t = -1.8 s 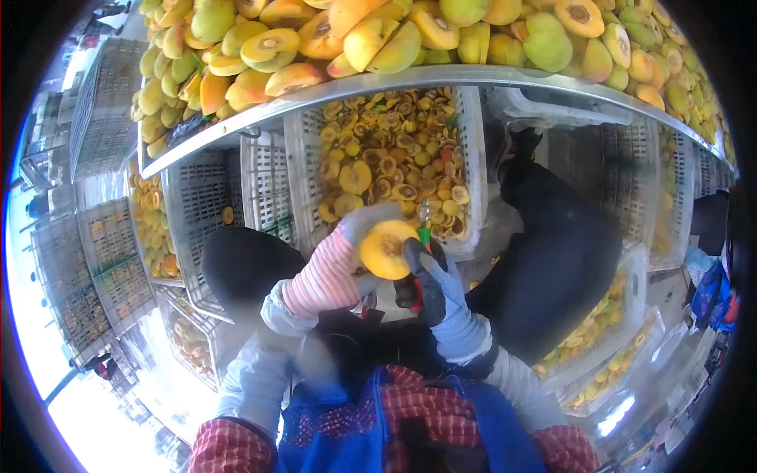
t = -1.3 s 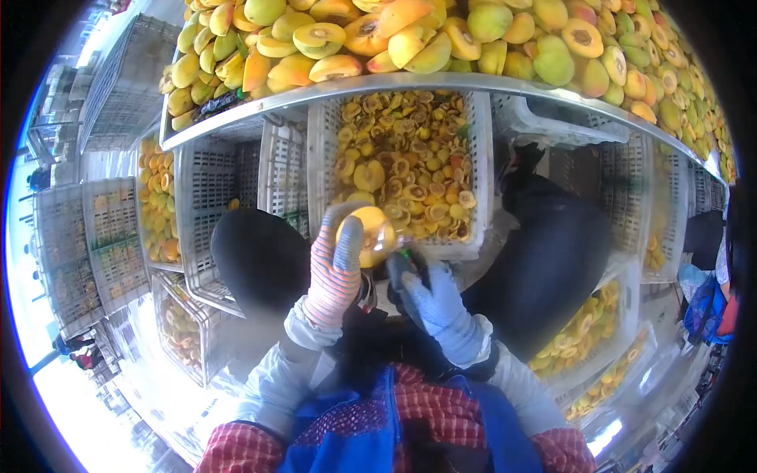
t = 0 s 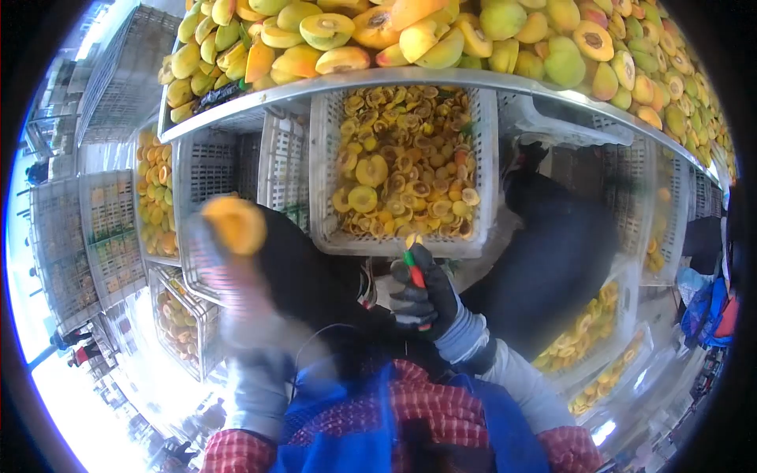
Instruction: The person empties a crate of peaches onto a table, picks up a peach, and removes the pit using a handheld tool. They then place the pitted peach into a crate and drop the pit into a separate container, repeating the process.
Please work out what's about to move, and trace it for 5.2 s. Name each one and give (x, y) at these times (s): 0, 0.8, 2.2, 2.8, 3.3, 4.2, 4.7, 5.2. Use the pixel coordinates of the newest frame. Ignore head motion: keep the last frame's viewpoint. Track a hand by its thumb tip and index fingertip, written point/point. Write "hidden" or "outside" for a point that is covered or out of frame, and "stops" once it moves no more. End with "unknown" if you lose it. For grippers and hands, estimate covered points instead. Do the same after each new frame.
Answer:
red and green pitting tool: (412, 263) (425, 236) (412, 270) (415, 246) (426, 239) (411, 249) (408, 263) (409, 268)
yellow peach half: (371, 170) (389, 184) (407, 232) (344, 221) hidden hidden hidden hidden
yellow peach half: (363, 199) (363, 199) (363, 199) (363, 199) (363, 199) (399, 219) (400, 231) (405, 236)
left hand: (199, 221)/(221, 205) (395, 185)/(371, 177) (398, 213)/(413, 212) (304, 209)/(336, 202) (335, 184)/(325, 173) (378, 203)/(395, 200) (389, 213)/(400, 209) (393, 213)/(413, 218)
right hand: (421, 246)/(411, 275) (428, 227)/(407, 241) (421, 250)/(409, 283) (424, 234)/(398, 259) (433, 223)/(409, 247) (394, 264)/(400, 245) (393, 276)/(396, 259) (419, 253)/(407, 281)

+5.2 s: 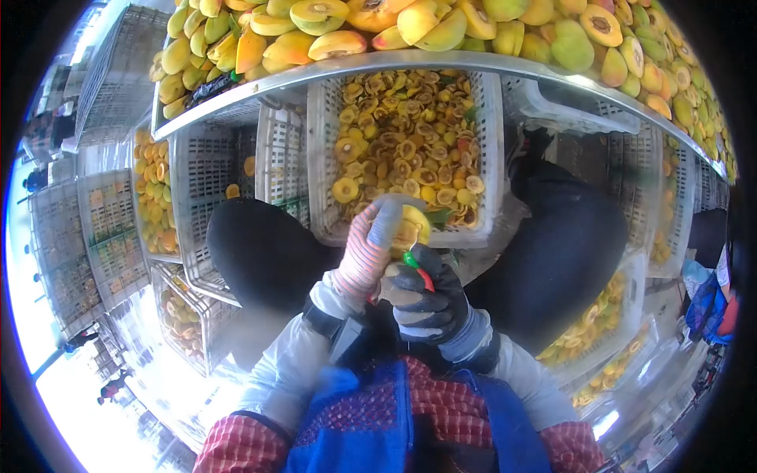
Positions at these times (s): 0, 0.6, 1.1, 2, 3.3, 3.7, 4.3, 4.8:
red and green pitting tool: (413, 263) (415, 244) (429, 230) (434, 224) (407, 271) (424, 250) (429, 231) (443, 213)
yellow peach half: (408, 228) (358, 254) hidden hidden hidden hidden hidden hidden
yellow peach half: (345, 189) (345, 189) (363, 192) (419, 203) (407, 223) (347, 217) hidden hidden
yellow peach half: (347, 149) (347, 149) (347, 149) (347, 149) (347, 149) (347, 149) (373, 168) (417, 202)
left hand: (394, 204)/(415, 209) (342, 222)/(355, 221) (351, 181)/(341, 174) (389, 181)/(415, 191) (399, 208)/(408, 215) (303, 198)/(335, 201) (358, 155)/(348, 145) (409, 232)/(413, 198)
right hand: (422, 247)/(411, 277) (422, 233)/(397, 231) (435, 217)/(409, 230) (421, 234)/(420, 225) (418, 261)/(394, 285) (433, 234)/(424, 265) (435, 213)/(413, 237) (429, 223)/(420, 214)

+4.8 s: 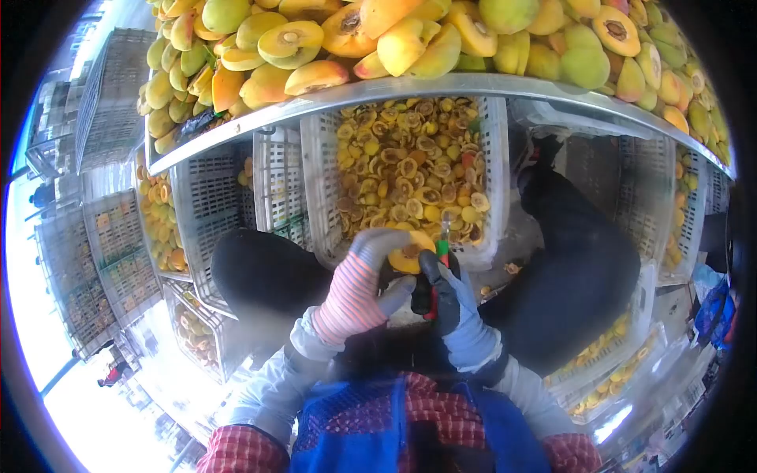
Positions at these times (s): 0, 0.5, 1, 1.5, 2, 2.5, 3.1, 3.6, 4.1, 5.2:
red and green pitting tool: (442, 248) (403, 284) (407, 294) (402, 318) (405, 321) (401, 331) (427, 274) (422, 280) (432, 266) (462, 249)
yellow peach half: (410, 251) (383, 267) (392, 275) (392, 283) (399, 281) (215, 227) hidden hidden hidden hidden
left hand: (404, 277)/(409, 241) (363, 261)/(379, 242) (370, 262)/(392, 254) (377, 257)/(402, 269) (388, 252)/(407, 264) (259, 229)/(233, 218) (403, 178)/(425, 167) (359, 200)/(373, 201) (366, 155)/(381, 157) (404, 118)/(409, 109)
right hand: (427, 262)/(419, 248) (390, 303)/(402, 278) (395, 312)/(394, 288) (411, 300)/(409, 339) (415, 301)/(414, 342) (404, 306)/(388, 339) (430, 282)/(417, 284) (423, 288)/(408, 290) (432, 278)/(418, 272) (457, 253)/(440, 260)

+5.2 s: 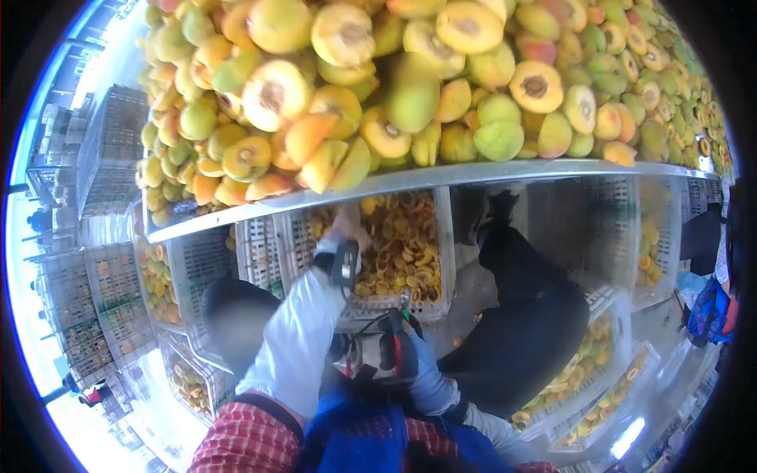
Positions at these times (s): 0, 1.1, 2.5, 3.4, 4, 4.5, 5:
red and green pitting tool: (406, 313) hidden (325, 375) (340, 369) (343, 391) (331, 390) (370, 338)
yellow-green peach half: hidden hidden (297, 361) (321, 358) (333, 348) (338, 350) (175, 300)
left hand: (356, 200)/(363, 188) (229, 207)/(218, 180) (270, 358)/(286, 327) (307, 345)/(328, 336) (323, 338)/(333, 332) (322, 337)/(345, 334) (173, 302)/(170, 290)
right hand: (400, 318)/(387, 323) (390, 338)/(384, 342) (315, 393)/(331, 364) (342, 380)/(334, 367) (344, 382)/(334, 390) (341, 371)/(331, 409) (384, 322)/(368, 357)

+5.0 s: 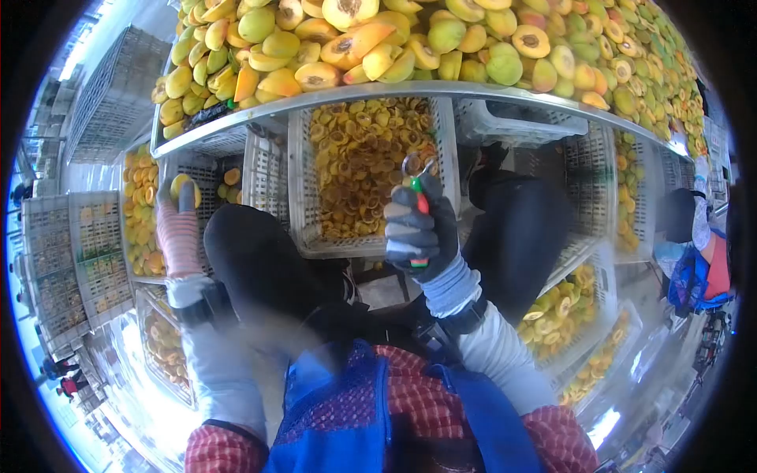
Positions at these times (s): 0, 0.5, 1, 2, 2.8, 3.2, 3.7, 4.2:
red and green pitting tool: (418, 189) (406, 163) (405, 195) (366, 241) (366, 245) (371, 257) (383, 245) (394, 229)
large yellow peach half: (350, 8) (350, 8) (354, 5) (349, 213) (360, 216) (364, 226) (246, 204) hidden
left hand: (184, 189)/(181, 183) (429, 294)/(441, 285) (366, 8)/outside (325, 196)/(342, 193) (352, 195)/(362, 194) (352, 206)/(366, 204) (224, 188)/(236, 188) (372, 192)/(357, 181)
right hand: (428, 179)/(419, 202) (408, 159)/(394, 167) (407, 194)/(395, 193) (352, 258)/(365, 252) (370, 247)/(359, 259) (377, 242)/(371, 273) (389, 232)/(379, 251) (402, 212)/(383, 236)

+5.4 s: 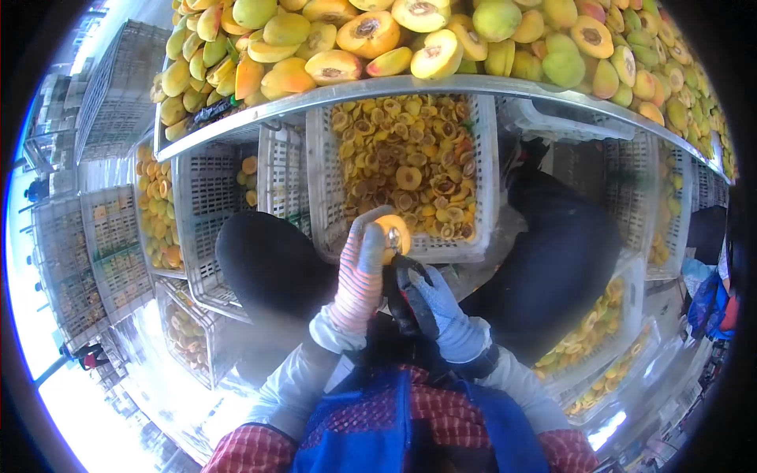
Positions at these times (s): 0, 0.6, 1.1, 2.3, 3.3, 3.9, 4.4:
red and green pitting tool: (399, 265) (408, 283) (422, 251) (406, 265) (409, 277) (408, 297) (416, 269)
orange peach half: (392, 238) (403, 250) (252, 165) hidden hidden hidden hidden
yellow peach half: (408, 179) (408, 179) (408, 179) (396, 239) (405, 249) (409, 258) (191, 195)
left hand: (368, 219)/(390, 214) (386, 218)/(410, 242) (357, 173)/(345, 167) (378, 223)/(390, 218) (384, 219)/(414, 226) (403, 233)/(424, 240) (207, 179)/(192, 174)
right hand: (403, 284)/(395, 263) (414, 268)/(408, 306) (429, 233)/(414, 257) (397, 282)/(391, 268) (398, 293)/(393, 277) (417, 279)/(406, 321) (423, 253)/(411, 290)

